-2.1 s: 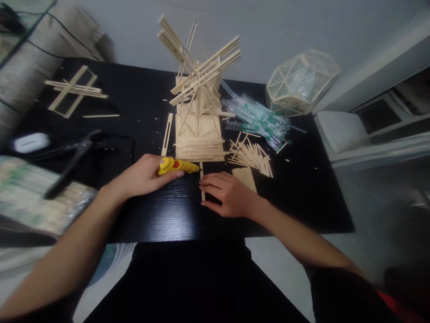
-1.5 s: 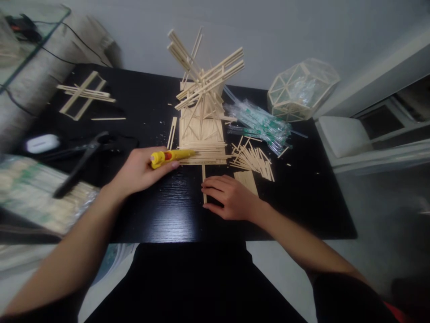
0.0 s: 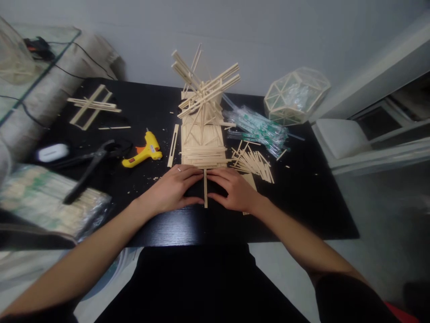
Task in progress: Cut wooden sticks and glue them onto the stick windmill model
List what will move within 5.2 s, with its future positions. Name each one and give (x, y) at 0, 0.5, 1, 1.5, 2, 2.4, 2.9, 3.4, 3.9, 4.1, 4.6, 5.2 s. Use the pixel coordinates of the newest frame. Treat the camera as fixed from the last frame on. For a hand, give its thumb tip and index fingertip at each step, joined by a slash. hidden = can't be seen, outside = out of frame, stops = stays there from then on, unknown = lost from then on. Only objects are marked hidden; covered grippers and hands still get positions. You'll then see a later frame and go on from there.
left hand: (203, 201)/(207, 177) (205, 203)/(210, 176) (205, 201)/(211, 177) (205, 201)/(210, 178) (205, 201)/(211, 178) (205, 201)/(211, 178) (205, 202)/(211, 178) (206, 202)/(211, 179) (195, 181)/(196, 173) (185, 167)/(185, 165) (185, 169)/(184, 169) (176, 159)/(176, 160)
right hand: (208, 194)/(203, 177) (208, 195)/(202, 177) (208, 194)/(201, 177) (208, 194)/(202, 178) (207, 194)/(200, 178) (207, 194)/(201, 178) (207, 194)/(200, 179) (207, 194)/(200, 179) (208, 188)/(204, 182) (217, 175)/(212, 174) (217, 173)/(211, 174) (216, 174)/(211, 169)

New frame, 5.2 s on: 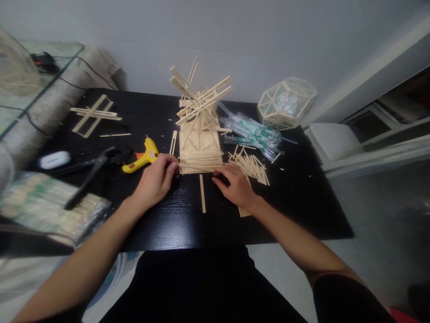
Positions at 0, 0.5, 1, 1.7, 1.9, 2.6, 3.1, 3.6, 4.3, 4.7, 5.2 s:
flat wooden strip: (202, 194) (202, 194) (202, 194) (202, 194) (202, 194) (204, 199) (201, 196) (200, 197) (193, 201) (192, 204) (195, 194)
flat wooden strip: (195, 168) (179, 192) (185, 191) (187, 196) (188, 197) (187, 196) (197, 197) (197, 197) (187, 202) (187, 204) (191, 191)
left hand: (174, 164)/(175, 165) (164, 160)/(167, 175) (186, 174)/(172, 181) (196, 184)/(193, 175) (198, 187)/(195, 178) (198, 185)/(195, 177) (202, 184)/(197, 174) (203, 184)/(196, 178) (203, 186)/(199, 183) (205, 191)/(200, 187) (203, 189)/(204, 184)
right hand: (214, 177)/(209, 173) (203, 196)/(199, 185) (203, 199)/(198, 180) (200, 206)/(197, 182) (201, 203)/(198, 182) (201, 221)/(197, 177) (198, 219)/(201, 166) (197, 222)/(198, 167) (200, 201)/(201, 169) (202, 190)/(204, 186) (205, 184)/(208, 182)

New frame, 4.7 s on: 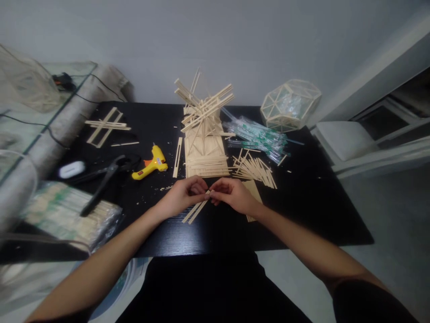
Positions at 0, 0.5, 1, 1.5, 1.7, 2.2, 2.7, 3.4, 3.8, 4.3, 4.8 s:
flat wooden strip: (199, 209) (201, 199) (202, 195) (204, 191) (204, 190) (203, 191) (204, 190) (206, 190) (208, 191) (208, 182) (193, 166)
flat wooden strip: (193, 209) (197, 196) (199, 194) (200, 190) (200, 190) (200, 190) (201, 190) (202, 189) (204, 191) (205, 181) (192, 165)
left hand: (211, 196)/(206, 192) (209, 194)/(210, 189) (208, 190)/(207, 189) (208, 193)/(209, 189) (207, 192)/(210, 190) (207, 192)/(208, 189) (208, 192)/(208, 189) (208, 193)/(208, 190) (206, 195)/(211, 190) (202, 187)/(204, 183) (186, 173)/(186, 170)
right hand: (208, 195)/(210, 191) (211, 189)/(213, 187) (211, 189)/(214, 186) (209, 193)/(214, 187) (209, 193)/(213, 188) (209, 194)/(212, 187) (210, 192)/(212, 187) (210, 193)/(212, 187) (209, 196)/(212, 189) (216, 181)/(218, 178) (224, 175)/(221, 172)

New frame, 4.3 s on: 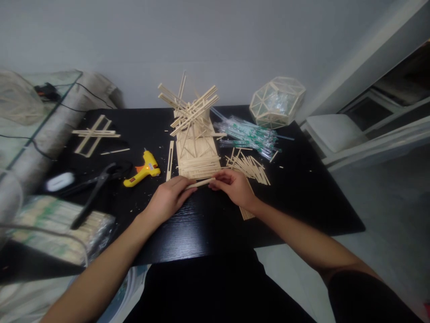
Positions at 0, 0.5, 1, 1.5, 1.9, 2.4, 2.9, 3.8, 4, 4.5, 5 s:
flat wooden strip: (200, 184) (184, 169) (177, 166) (203, 198) (196, 184) (198, 187) (194, 184) stops
flat wooden strip: (199, 183) (185, 168) (179, 165) (204, 197) (197, 182) (198, 182) (196, 184) hidden hidden hidden hidden
thin wooden stick: hidden hidden hidden hidden hidden hidden (198, 179) (195, 190) (195, 191) (196, 188) (196, 186)
thin wooden stick: hidden hidden hidden hidden hidden hidden (199, 177) (197, 188) (197, 189) (198, 186) (199, 185)
left hand: (196, 190)/(197, 185) (180, 177)/(179, 173) (175, 173)/(174, 169) (198, 199)/(202, 197) (191, 186)/(191, 185) (193, 190)/(194, 189) (190, 190)/(190, 186) (189, 184)/(181, 175) (187, 180)/(182, 179) (181, 173)/(184, 179) (185, 175)/(186, 182)
right hand: (210, 182)/(212, 179) (218, 176)/(215, 172) (218, 174)/(214, 176) (218, 174)/(214, 175) (219, 173)/(215, 175) (221, 173)/(216, 175) (215, 183)/(210, 187) (204, 201)/(204, 197) (205, 202)/(205, 198) (205, 199)/(206, 194) (206, 198)/(208, 192)

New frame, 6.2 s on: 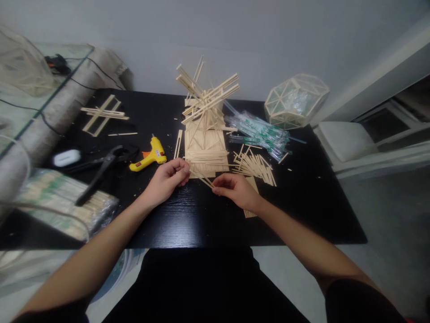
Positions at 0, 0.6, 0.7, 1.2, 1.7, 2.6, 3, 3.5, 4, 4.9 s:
thin wooden stick: (202, 179) (209, 177) (210, 176) (207, 177) (202, 179) (204, 180) (203, 179) (204, 181) (204, 190) (204, 196)
thin wooden stick: (205, 178) (213, 176) (214, 175) (211, 176) (206, 178) (207, 179) (207, 179) (207, 181) (206, 189) (206, 196)
left hand: (191, 168)/(188, 175) (193, 169)/(188, 177) (191, 167)/(187, 176) (181, 160)/(183, 158) (191, 167)/(190, 173) (192, 167)/(191, 173) (185, 162)/(181, 178) (197, 171)/(196, 176) (199, 172)/(199, 177) (204, 179)/(201, 185)
right hand: (210, 192)/(212, 187) (213, 187)/(215, 182) (214, 186)/(216, 181) (212, 187)/(214, 183) (210, 192)/(211, 188) (212, 191)/(210, 189) (212, 191)/(211, 188) (211, 191)/(210, 189) (208, 201)/(209, 199) (205, 205)/(206, 199)

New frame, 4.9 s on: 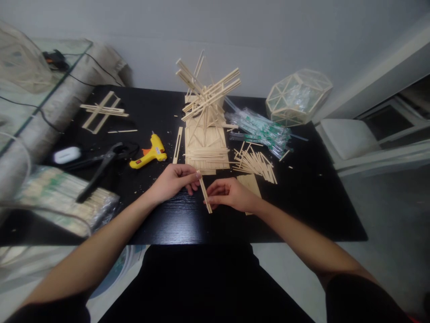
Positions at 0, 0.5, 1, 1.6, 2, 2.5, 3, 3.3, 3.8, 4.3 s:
thin wooden stick: (204, 194) (204, 194) (204, 190) (194, 169) (199, 170) (212, 169) (212, 176) (212, 181) (210, 190) (212, 194)
thin wooden stick: (206, 193) (206, 193) (207, 189) (218, 176) (220, 175) (215, 179) (214, 178) (214, 182) (213, 191) (214, 194)
left hand: (204, 176)/(201, 182) (205, 176)/(201, 182) (202, 172)/(200, 179) (188, 162)/(185, 163) (191, 165)/(186, 166) (203, 178)/(195, 178) (209, 188)/(204, 184) (212, 193)/(205, 187) (212, 202)/(214, 196) (210, 221)/(215, 206)
right hand: (206, 202)/(206, 196) (206, 200)/(206, 196) (207, 201)/(206, 194) (213, 186)/(215, 179) (214, 185)/(215, 179) (214, 179)/(214, 181) (211, 182)/(210, 181) (215, 176)/(214, 175) (212, 179)/(213, 180) (211, 183)/(212, 173)

